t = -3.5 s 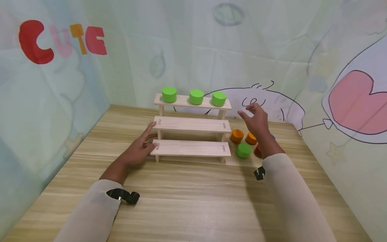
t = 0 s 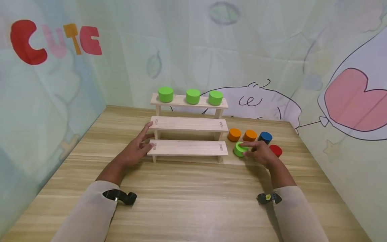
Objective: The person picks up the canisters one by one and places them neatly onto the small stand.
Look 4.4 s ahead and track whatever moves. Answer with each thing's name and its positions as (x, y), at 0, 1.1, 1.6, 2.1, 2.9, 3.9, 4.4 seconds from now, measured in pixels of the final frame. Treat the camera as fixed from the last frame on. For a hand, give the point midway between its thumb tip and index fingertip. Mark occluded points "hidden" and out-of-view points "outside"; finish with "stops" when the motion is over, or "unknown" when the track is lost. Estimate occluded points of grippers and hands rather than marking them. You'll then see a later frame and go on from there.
green round canister: (240, 149) (243, 142) (245, 135) (250, 127) (241, 119) (207, 101) (190, 100)
right hand: (233, 149) (236, 139) (239, 132) (244, 126) (233, 119) (200, 100) (182, 100)

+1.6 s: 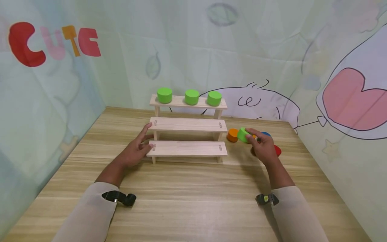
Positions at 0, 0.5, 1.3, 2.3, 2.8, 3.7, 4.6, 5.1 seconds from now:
green round canister: (244, 135) (249, 127) (239, 119) (206, 101) (189, 101) (165, 116) (162, 120) (162, 120)
right hand: (238, 132) (242, 126) (231, 120) (198, 101) (181, 101) (157, 115) (154, 119) (158, 119)

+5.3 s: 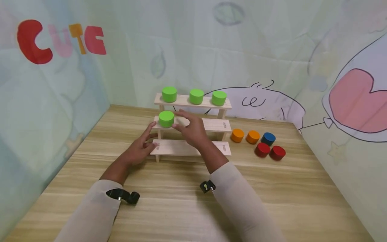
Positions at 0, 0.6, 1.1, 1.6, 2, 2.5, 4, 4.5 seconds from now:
right hand: (167, 119) (186, 125) (211, 126) (233, 128) (245, 132) (253, 136) (253, 148) (253, 147)

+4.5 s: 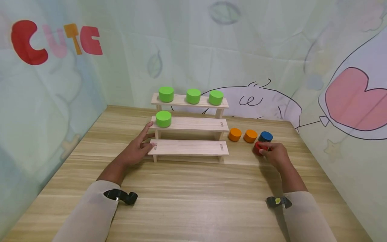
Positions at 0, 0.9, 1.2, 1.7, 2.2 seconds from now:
red round canister: (260, 149) (256, 143) (257, 139) (252, 131) (248, 122)
right hand: (251, 146) (248, 141) (247, 138) (244, 130) (239, 123)

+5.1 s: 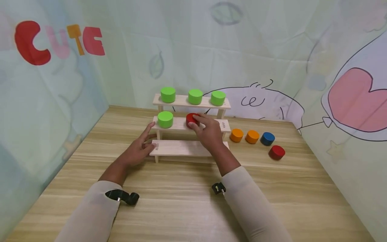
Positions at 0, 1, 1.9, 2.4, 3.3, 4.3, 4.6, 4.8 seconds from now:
right hand: (184, 119) (193, 121) (232, 130) (250, 133) (271, 141) (268, 149) stops

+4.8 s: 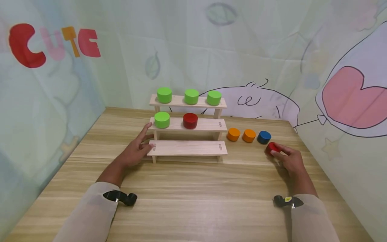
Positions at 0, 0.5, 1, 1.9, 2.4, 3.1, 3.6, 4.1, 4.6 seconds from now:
red round canister: (273, 149) (278, 141) (274, 132) (263, 123) (251, 109) (228, 107) (217, 116) (214, 120) (214, 120)
right hand: (264, 146) (270, 137) (267, 131) (255, 124) (246, 108) (218, 107) (207, 118) (205, 123) (206, 123)

